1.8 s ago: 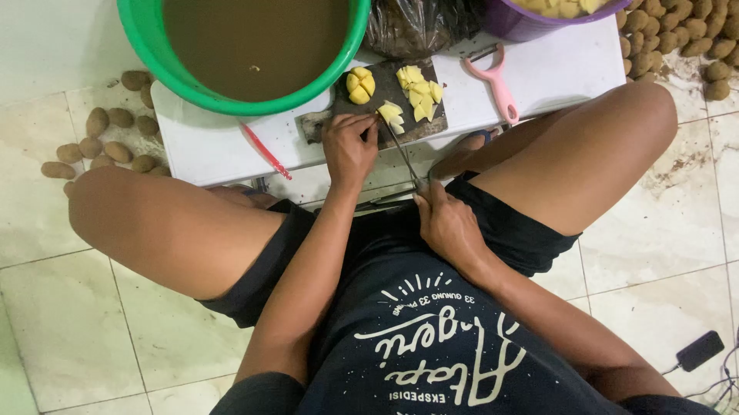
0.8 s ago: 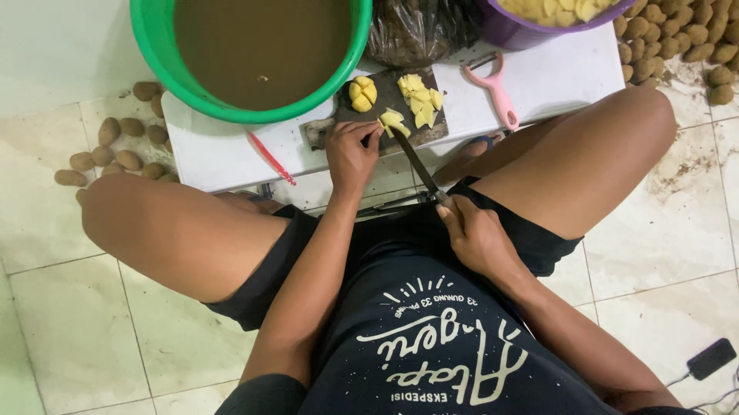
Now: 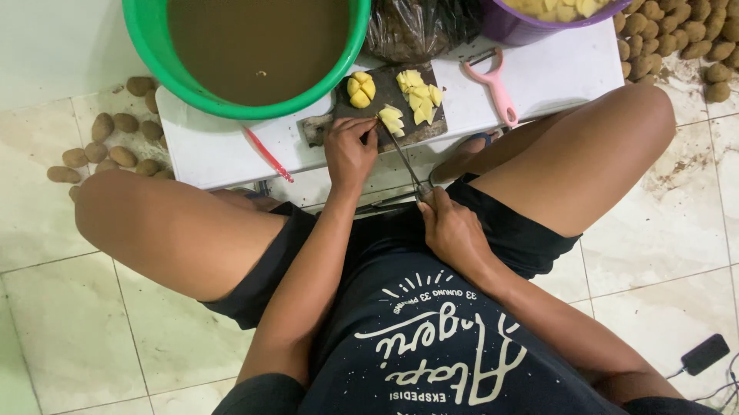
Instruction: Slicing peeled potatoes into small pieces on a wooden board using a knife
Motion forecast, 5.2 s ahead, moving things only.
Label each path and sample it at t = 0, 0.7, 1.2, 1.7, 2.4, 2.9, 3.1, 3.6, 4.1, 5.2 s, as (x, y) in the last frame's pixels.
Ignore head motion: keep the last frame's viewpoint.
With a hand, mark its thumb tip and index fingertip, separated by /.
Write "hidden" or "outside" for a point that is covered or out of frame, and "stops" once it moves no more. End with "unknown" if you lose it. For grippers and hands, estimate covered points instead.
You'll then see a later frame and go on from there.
kitchen knife: (412, 172) (424, 183) (418, 177) (412, 172) (419, 180) (416, 177) (414, 176) (410, 174) (421, 181) (420, 183)
right hand: (422, 206)/(433, 193) (434, 216)/(442, 211) (429, 212)/(438, 200) (423, 208)/(431, 200) (428, 215)/(437, 205) (426, 211)/(436, 200) (426, 210)/(435, 198) (422, 209)/(431, 198) (432, 213)/(441, 202) (431, 217)/(441, 206)

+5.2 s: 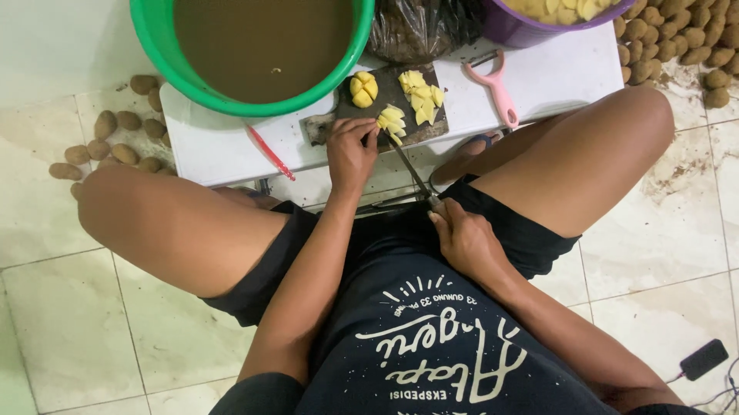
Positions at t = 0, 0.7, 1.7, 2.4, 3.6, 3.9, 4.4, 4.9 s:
kitchen knife: (421, 183) (416, 177) (412, 175) (412, 176) (445, 187) (449, 153) (464, 171) (443, 183)
left hand: (376, 130)/(377, 125) (374, 128)/(375, 123) (375, 130)/(376, 124) (372, 132)/(373, 124) (377, 123)/(379, 115) (427, 148)/(429, 135) (383, 124)/(375, 95) (359, 121)/(356, 101)
right hand: (432, 217)/(441, 206) (426, 211)/(436, 196) (421, 208)/(431, 193) (420, 209)/(432, 193) (442, 203)/(454, 184) (471, 191)/(477, 162) (467, 198)/(473, 175) (440, 193)/(451, 177)

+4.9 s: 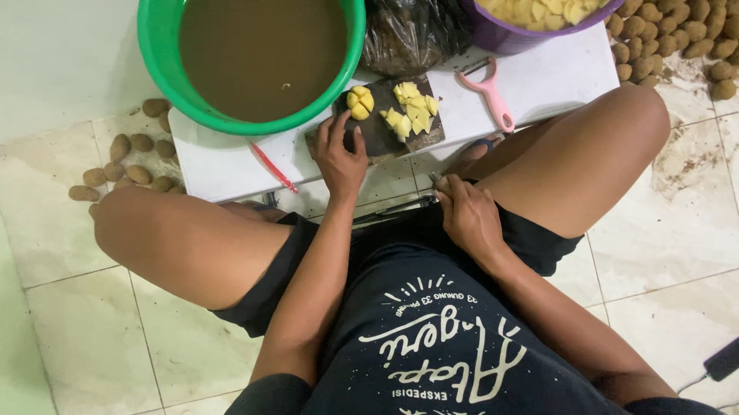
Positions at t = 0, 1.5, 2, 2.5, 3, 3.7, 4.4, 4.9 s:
kitchen knife: (439, 182) (420, 164) (418, 163) (416, 164) (417, 165) (415, 162) (408, 165) (409, 170)
peeled potato wedge: (359, 112) (361, 113) (361, 123) (369, 126) stops
left hand: (354, 127)/(349, 108) (371, 120)/(360, 109) (361, 128)/(360, 117) (356, 130)/(359, 113) (365, 135)/(376, 114) (367, 126)/(365, 119) (372, 133)/(371, 126) (371, 134)/(371, 127)
right hand: (436, 193)/(446, 176) (429, 195)/(437, 179) (429, 191)/(438, 175) (426, 193)/(434, 177) (427, 191)/(434, 175) (428, 192)/(434, 176) (420, 197)/(424, 179) (421, 205)/(431, 184)

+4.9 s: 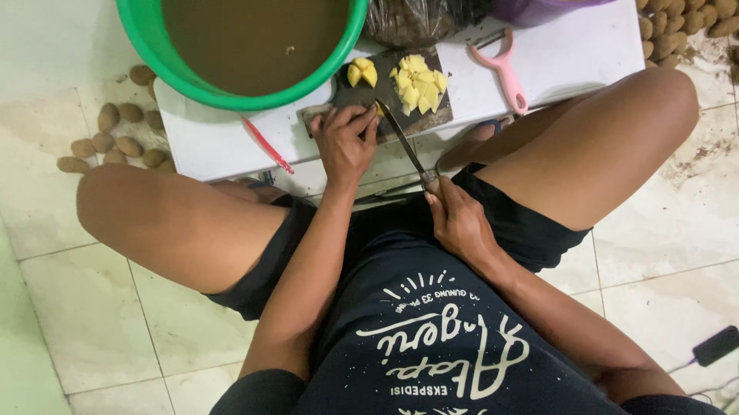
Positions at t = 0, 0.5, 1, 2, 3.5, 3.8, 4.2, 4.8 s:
kitchen knife: (416, 160) (406, 155) (422, 165) (420, 171) (418, 168) (433, 176) (419, 172) (404, 157)
right hand: (427, 197)/(438, 176) (415, 187)/(424, 167) (430, 204)/(441, 186) (430, 207)/(434, 195) (430, 203)/(440, 187) (447, 208)/(455, 196) (431, 205)/(443, 185) (411, 192)/(424, 171)

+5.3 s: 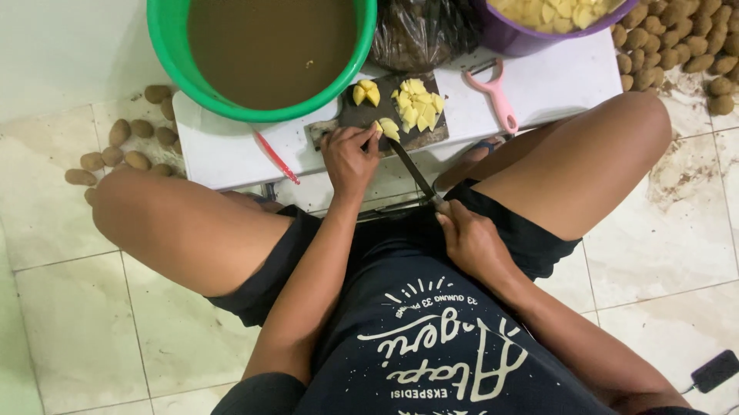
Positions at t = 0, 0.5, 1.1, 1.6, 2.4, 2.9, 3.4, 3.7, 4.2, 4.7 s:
kitchen knife: (425, 187) (417, 178) (405, 167) (429, 187) (414, 176) (407, 171) (422, 184) (415, 179) (405, 169) (424, 186)
right hand: (437, 219)/(442, 208) (429, 209)/(438, 194) (412, 198)/(420, 182) (443, 216)/(452, 207) (427, 207)/(437, 188) (418, 203)/(424, 189) (433, 216)/(438, 212) (427, 213)/(436, 198) (415, 198)/(426, 180) (438, 218)/(444, 215)

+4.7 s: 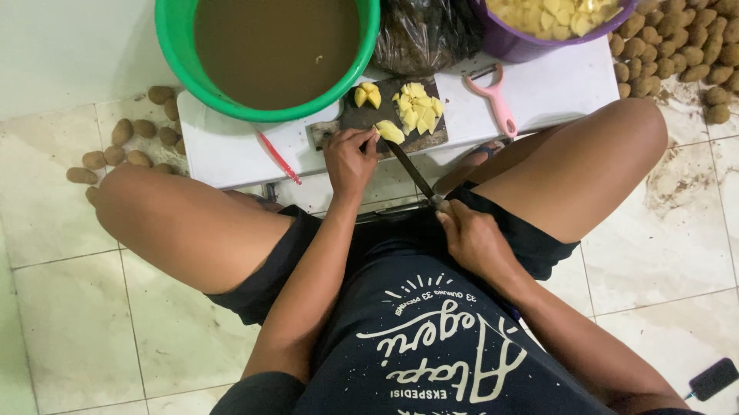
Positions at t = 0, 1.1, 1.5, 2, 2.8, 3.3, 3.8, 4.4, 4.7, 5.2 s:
kitchen knife: (424, 187) (411, 179) (430, 187) (417, 180) (419, 186) (412, 179) (406, 173) (415, 182) (410, 178) (421, 188)
right hand: (437, 218)/(443, 215) (423, 208)/(431, 196) (444, 211)/(452, 206) (426, 212)/(437, 193) (431, 216)/(436, 211) (422, 212)/(432, 199) (415, 204)/(424, 189) (426, 213)/(433, 205) (421, 207)/(426, 195) (430, 218)/(439, 205)

